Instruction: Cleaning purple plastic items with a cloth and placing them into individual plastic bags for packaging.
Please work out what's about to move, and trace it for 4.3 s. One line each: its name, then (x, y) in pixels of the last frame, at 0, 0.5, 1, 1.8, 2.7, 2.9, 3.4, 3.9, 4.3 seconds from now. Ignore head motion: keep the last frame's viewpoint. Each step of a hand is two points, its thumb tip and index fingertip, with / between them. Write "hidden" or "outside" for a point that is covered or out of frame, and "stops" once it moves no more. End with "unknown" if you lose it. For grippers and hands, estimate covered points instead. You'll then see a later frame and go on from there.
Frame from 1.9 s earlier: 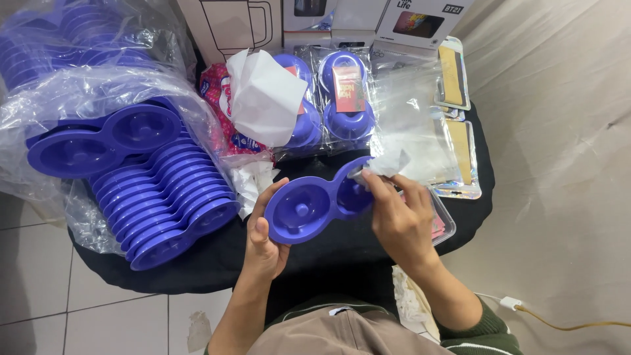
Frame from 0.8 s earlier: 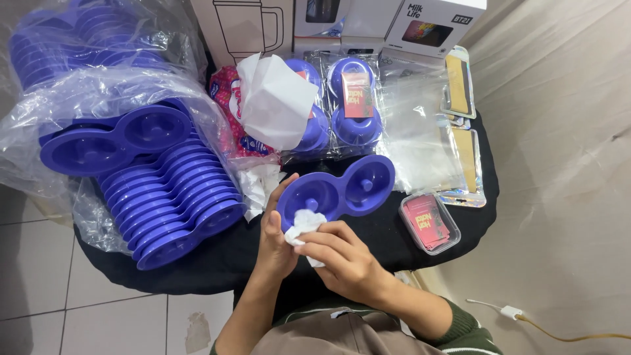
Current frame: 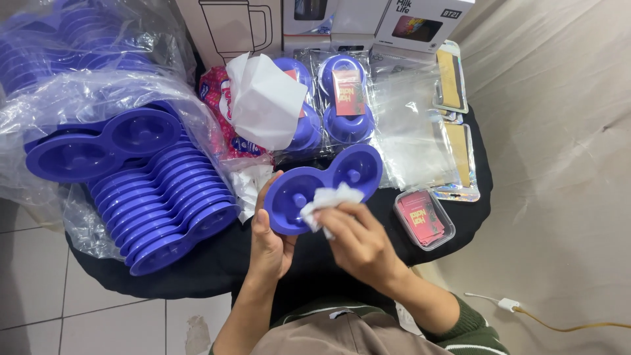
purple double donut mold: (325, 188) (329, 192) (323, 198) (298, 207) (313, 212) (300, 208) (317, 215) (326, 216) (298, 207)
crumpled white wiping tissue: (330, 202) (355, 193) (396, 183) (347, 245) (338, 214) (350, 219) (340, 200) (351, 221) (339, 220)
left hand: (257, 206)/(277, 174) (259, 216)/(277, 179) (246, 207)/(273, 177) (244, 186)/(259, 150) (266, 197)/(297, 156) (246, 203)/(270, 155) (285, 220)/(303, 162) (306, 234)/(329, 178) (248, 206)/(257, 156)
right hand: (324, 221)/(312, 219) (354, 198)/(339, 182) (397, 183)/(404, 164) (341, 264)/(342, 267) (347, 216)/(329, 219) (352, 228)/(346, 225) (346, 210)/(343, 207) (348, 225)/(350, 212) (347, 227)/(337, 220)

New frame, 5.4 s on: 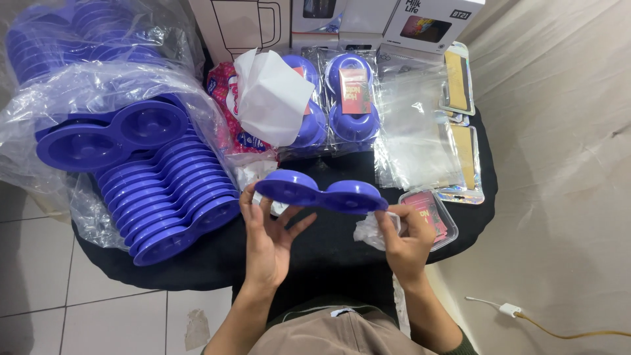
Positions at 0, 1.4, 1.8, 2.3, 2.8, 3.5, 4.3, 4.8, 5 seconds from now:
purple double donut mold: (321, 195) (308, 240) stops
crumpled white wiping tissue: (374, 230) (258, 188) (258, 175) (279, 187) stops
clear plastic bag: hidden hidden hidden hidden (418, 128) (392, 180) (356, 214) (343, 212) (345, 215)
left hand: (252, 203)/(254, 183) (251, 246)/(240, 236) (256, 240)/(259, 237) (263, 237)/(263, 232) (265, 235)/(266, 232) (392, 195)/(377, 149) (371, 187)/(377, 190) (355, 179)/(361, 185) (356, 182)/(361, 188)
right hand: (380, 212)/(383, 214) (274, 186)/(269, 180) (268, 189)/(261, 180) (389, 118)/(388, 115) (409, 86)/(408, 80) (424, 151)/(419, 136) (395, 178)/(396, 178) (396, 194)/(398, 200) (382, 207)/(389, 199)

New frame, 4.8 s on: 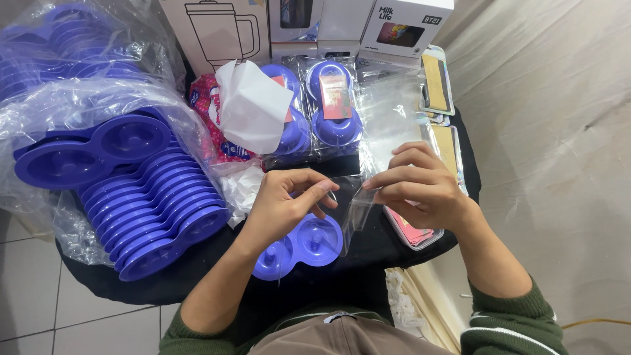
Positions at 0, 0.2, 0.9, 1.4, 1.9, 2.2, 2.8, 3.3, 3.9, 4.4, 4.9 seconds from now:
clear plastic bag: (325, 217) (328, 219) (315, 195) (297, 181) (282, 184) (283, 188) (287, 190) (300, 207) (298, 241) (271, 215) (265, 202)
left hand: (333, 184)/(339, 189) (334, 186)/(339, 192) (314, 157)/(319, 159) (283, 139)/(287, 139) (254, 149)/(257, 152) (252, 156)/(260, 164) (259, 150)/(260, 161) (267, 167)/(270, 176) (245, 252)/(271, 229) (295, 302)/(250, 195) (269, 214)/(249, 187)
right hand: (374, 196)/(376, 202) (362, 210)/(367, 201) (377, 179)/(374, 180) (323, 158)/(335, 150) (324, 156)/(324, 163) (326, 154)/(330, 136) (328, 173)/(342, 129) (360, 167)/(365, 161) (360, 191)/(340, 170) (346, 195)/(335, 161) (343, 199)/(331, 167)

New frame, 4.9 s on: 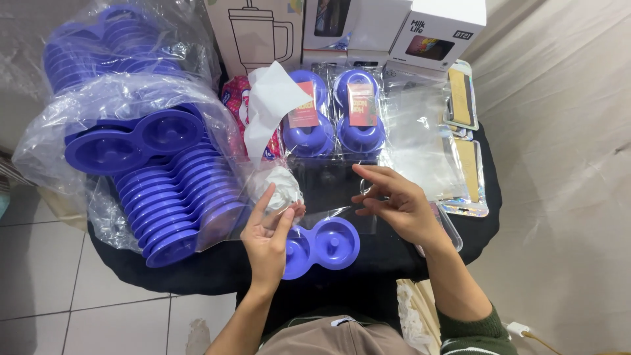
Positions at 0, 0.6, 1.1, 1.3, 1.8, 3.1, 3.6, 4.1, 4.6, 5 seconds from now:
purple double donut mold: (312, 248) (312, 248) (331, 248) (404, 221) (385, 212) (345, 212) (340, 234) (344, 240) (340, 247) (334, 227)
clear plastic bag: (288, 200) (266, 207) (229, 217) (232, 218) (264, 210) (273, 202) (291, 214) (305, 233) (316, 226) (314, 214)
left hand: (292, 211)/(275, 184) (267, 213)/(269, 207) (248, 209)/(231, 199) (252, 210)/(238, 200) (284, 213)/(271, 199) (323, 240)/(299, 202) (301, 226)/(301, 215) (314, 239)/(308, 220) (303, 234)/(304, 223) (298, 219)/(307, 211)
right hand: (366, 202)/(357, 169) (377, 191)/(374, 180) (377, 239)/(377, 238) (461, 229)/(463, 230) (440, 219)/(443, 219) (402, 217)/(405, 212) (417, 251)/(406, 246) (397, 238)/(397, 233) (418, 219)/(414, 217) (405, 222)/(400, 220)

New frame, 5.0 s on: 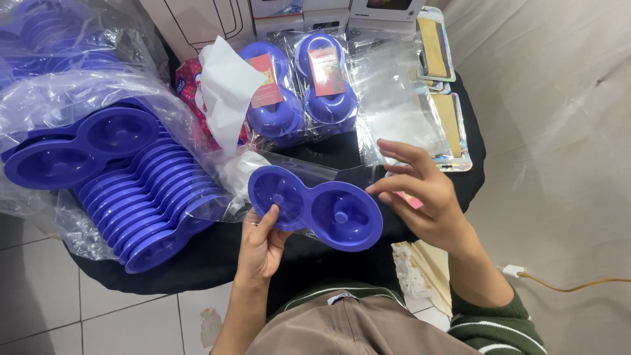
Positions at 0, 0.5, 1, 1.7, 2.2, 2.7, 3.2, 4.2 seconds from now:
purple double donut mold: (311, 207) (315, 196) (317, 193) (299, 193) (317, 213) (278, 195) stops
clear plastic bag: (286, 197) (273, 195) (287, 194) (301, 190) (344, 207) (306, 188) (310, 180) (307, 182)
red printed card: (410, 197) (410, 197) (410, 197) (410, 197) (410, 197) (410, 197) (412, 179) (372, 153)
left hand: (273, 203)/(282, 194) (284, 205)/(275, 193) (294, 226)/(294, 194) (300, 211)/(277, 192) (241, 215)/(270, 183) (240, 222)/(228, 187) (248, 213)/(240, 186) (244, 216)/(236, 188)
right hand: (378, 192)/(372, 190) (374, 202)/(379, 191) (382, 190)/(381, 189) (354, 204)/(357, 189) (387, 198)/(377, 203) (434, 180)/(437, 178) (402, 191)/(412, 192) (389, 168)/(404, 153)

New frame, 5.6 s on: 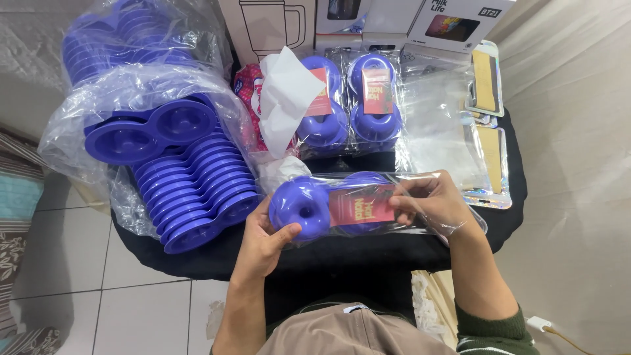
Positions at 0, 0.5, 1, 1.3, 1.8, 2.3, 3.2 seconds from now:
purple double donut mold: (333, 206) (332, 205) (333, 207) (333, 209) (318, 202) (294, 188) (353, 214)
clear plastic bag: (370, 205) (369, 205) (368, 207) (362, 208) (344, 197) (314, 179) (351, 198)
red printed card: (362, 205) (351, 209) (332, 214) (327, 216) (310, 209) (280, 200) (352, 232)
left hand: (302, 222)/(294, 188) (303, 227)/(292, 188) (309, 230)/(297, 191) (300, 226)/(292, 190) (277, 216)/(271, 192) (254, 216)/(243, 189) (334, 174)/(331, 174)
right hand: (389, 206)/(392, 201) (394, 213)/(391, 204) (401, 226)/(373, 206) (494, 166)/(409, 177) (429, 205)/(412, 181) (461, 156)/(464, 152) (389, 162)/(371, 156)

